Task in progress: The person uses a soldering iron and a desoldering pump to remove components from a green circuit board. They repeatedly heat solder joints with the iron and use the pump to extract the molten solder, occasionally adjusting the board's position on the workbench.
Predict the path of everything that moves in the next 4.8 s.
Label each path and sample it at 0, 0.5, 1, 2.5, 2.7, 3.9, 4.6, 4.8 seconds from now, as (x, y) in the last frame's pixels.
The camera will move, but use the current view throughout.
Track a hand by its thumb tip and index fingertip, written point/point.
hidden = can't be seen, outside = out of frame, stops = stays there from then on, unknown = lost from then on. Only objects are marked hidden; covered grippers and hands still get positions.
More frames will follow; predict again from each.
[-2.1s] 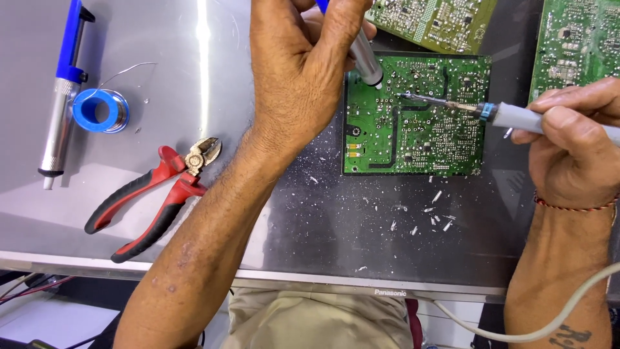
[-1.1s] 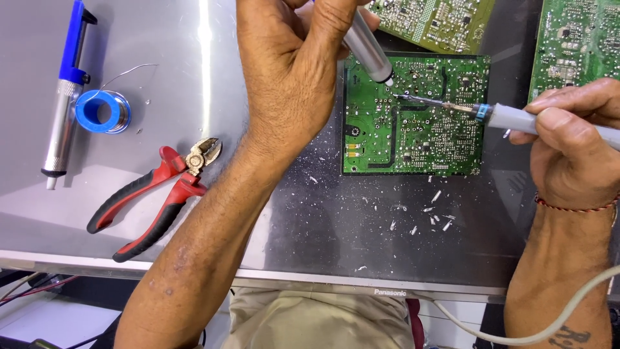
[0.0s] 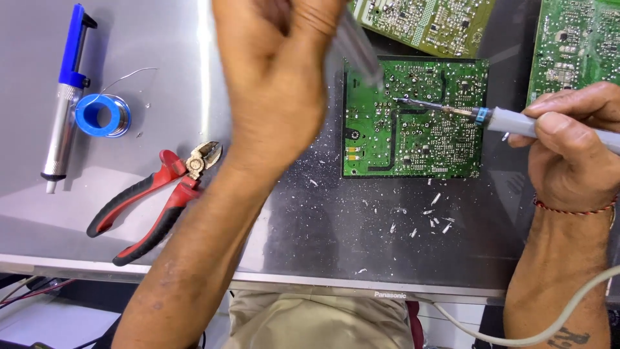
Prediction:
blue and silver desoldering pump: (334, 17) (337, 24) (359, 40) (345, 36) (345, 31) (320, 0) (338, 24) (355, 38)
left hand: outside outside (393, 8)/outside outside outside outside outside/(358, 14) outside/(366, 12)

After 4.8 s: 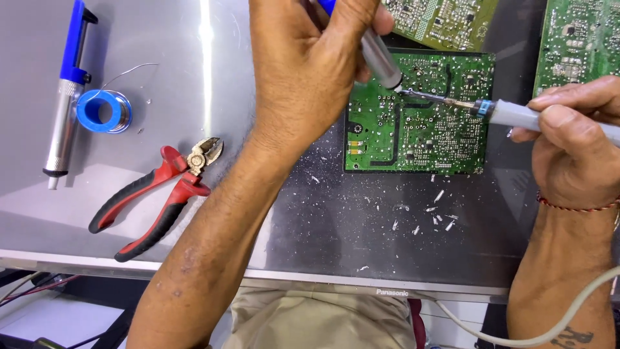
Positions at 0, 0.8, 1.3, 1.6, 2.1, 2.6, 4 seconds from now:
grey soldering iron: (521, 116) (522, 117) (523, 116) (543, 109) (527, 112) (519, 112) (574, 86)
blue and silver desoldering pump: (356, 29) (370, 36) (360, 34) (347, 21) outside (301, 8) (308, 81)
green circuit board with black border: (418, 111) (418, 111) (418, 111) (418, 111) (418, 111) (418, 111) (429, 121)
left hand: outside/(367, 2) outside outside unknown
right hand: (557, 112)/(551, 102) (555, 114)/(549, 104) (558, 110)/(551, 100) (578, 106)/(569, 95) (558, 111)/(554, 102) (547, 108)/(541, 100) (605, 93)/(594, 86)

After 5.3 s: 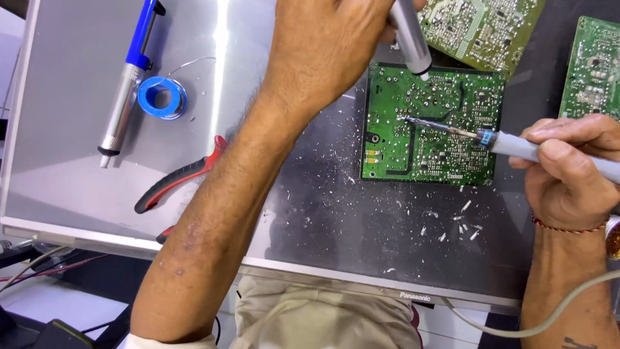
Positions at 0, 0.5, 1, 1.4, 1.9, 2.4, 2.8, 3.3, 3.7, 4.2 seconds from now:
blue and silver desoldering pump: (401, 14) (374, 30) (369, 30) (345, 26) (316, 46) (357, 48) (392, 51) (396, 54) (396, 56) (355, 26)
left hand: (399, 22)/(401, 23) outside/(394, 26) outside/(395, 27) outside outside/(305, 7) unknown

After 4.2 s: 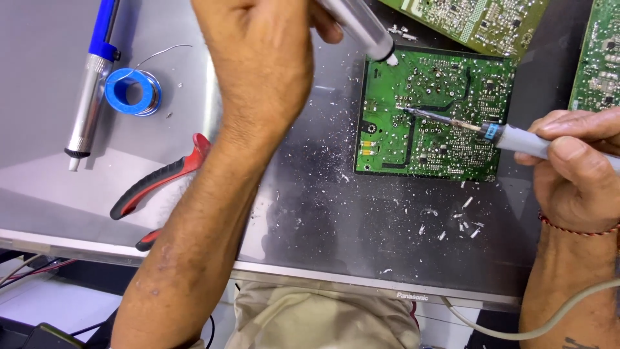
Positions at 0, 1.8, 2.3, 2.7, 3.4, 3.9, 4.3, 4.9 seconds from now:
blue and silver desoldering pump: (345, 10) hidden (303, 41) (314, 31) (379, 23) (382, 38) (390, 43) (366, 19)

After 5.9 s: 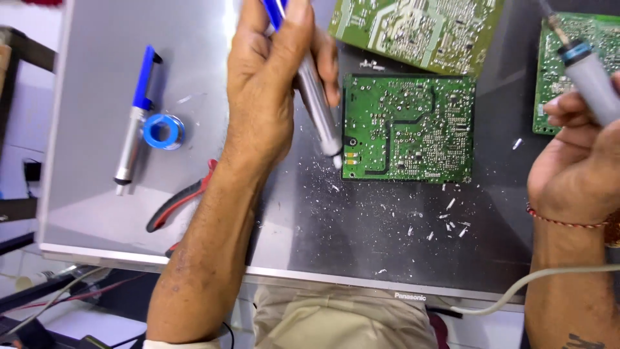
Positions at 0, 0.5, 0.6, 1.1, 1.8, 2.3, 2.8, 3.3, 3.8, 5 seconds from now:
grey soldering iron: (595, 83) (556, 102) (564, 104) (574, 110) outside outside outside outside outside (513, 153)
blue and silver desoldering pump: (301, 63) (322, 99) (324, 103) (328, 89) (431, 103) (586, 160) (592, 162) (566, 153) (561, 153) (301, 65)
left hand: (301, 12)/(312, 2) outside/(333, 93) outside/(333, 96) (300, 1)/(357, 46) (392, 25)/(482, 21) outside/(548, 14) (579, 169)/(553, 200) (550, 159)/(562, 165) (548, 157)/(550, 174) (324, 24)/(334, 47)
right hand: (619, 127)/(594, 97) (577, 126)/(563, 87) (583, 126)/(569, 88) (593, 147)/(579, 94) (577, 172)/outside outside outside outside (609, 139)/outside (607, 167)/(531, 155)

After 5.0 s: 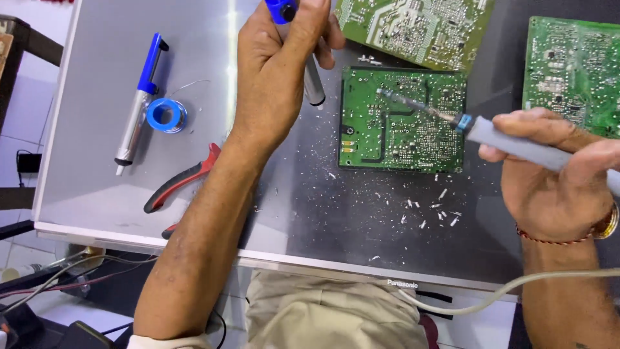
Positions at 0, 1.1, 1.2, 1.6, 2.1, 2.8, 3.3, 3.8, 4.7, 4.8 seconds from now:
grey soldering iron: (502, 139) (482, 170) (480, 171) (477, 172) (476, 171) (475, 172) (477, 173) (488, 173) (479, 172) (479, 172)
blue and silver desoldering pump: (295, 41) (307, 68) (304, 70) (309, 76) (313, 80) (313, 79) (318, 82) (300, 74) (314, 77) (310, 75)
left hand: outside/(327, 25) (312, 39)/(325, 55) (310, 41)/(325, 57) (319, 50)/(331, 64) (325, 53)/(338, 66) (325, 55)/(338, 69) (330, 58)/(342, 64) (293, 46)/(313, 58) (316, 54)/(326, 60) (310, 50)/(318, 57)
right hand: (590, 150)/(519, 141) (499, 171)/(494, 159) (496, 173)/(490, 162) (492, 174)/(487, 163) (492, 172)/(486, 162) (492, 175)/(485, 163) (493, 174)/(486, 163) (502, 174)/(498, 163) (494, 175)/(492, 163) (494, 174)/(492, 162)

